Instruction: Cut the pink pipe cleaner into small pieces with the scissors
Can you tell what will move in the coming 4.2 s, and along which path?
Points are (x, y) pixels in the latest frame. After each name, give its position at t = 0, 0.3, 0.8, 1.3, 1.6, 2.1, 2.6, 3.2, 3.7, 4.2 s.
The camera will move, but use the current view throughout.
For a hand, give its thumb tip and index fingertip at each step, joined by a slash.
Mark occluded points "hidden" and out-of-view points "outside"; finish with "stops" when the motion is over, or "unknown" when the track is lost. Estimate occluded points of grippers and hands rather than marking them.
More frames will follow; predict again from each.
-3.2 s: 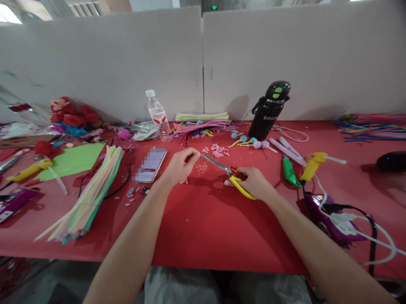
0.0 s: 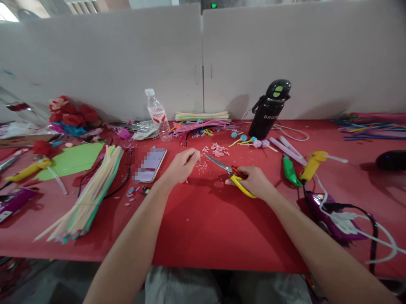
yellow and red handled scissors: (231, 171) (231, 172) (231, 172) (230, 172) (231, 170) (230, 172) (230, 171) (240, 161) (236, 162) (233, 166)
short pink pipe cleaner piece: (200, 153) (201, 153) (200, 154) (201, 153) (200, 154) (201, 155) (183, 169) hidden hidden hidden
left hand: (199, 154)/(197, 163) (199, 154)/(197, 162) (199, 155)/(198, 162) (199, 155)/(198, 162) (199, 155)/(198, 161) (200, 157)/(197, 163) (184, 167)/(173, 174) (196, 153)/(195, 153) (202, 149)/(201, 149) (200, 148)/(198, 146)
right hand: (227, 182)/(242, 181) (228, 182)/(240, 181) (227, 182)/(241, 181) (227, 182)/(242, 181) (227, 181)/(240, 180) (228, 183)/(242, 181) (227, 181)/(241, 180) (234, 168)/(247, 172) (232, 170)/(244, 172) (228, 175)/(241, 176)

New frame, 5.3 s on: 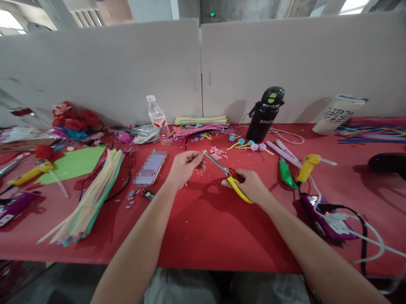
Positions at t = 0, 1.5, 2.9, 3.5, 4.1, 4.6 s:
left hand: (203, 156)/(204, 159) (204, 155)/(205, 158) (198, 158)/(197, 163) stops

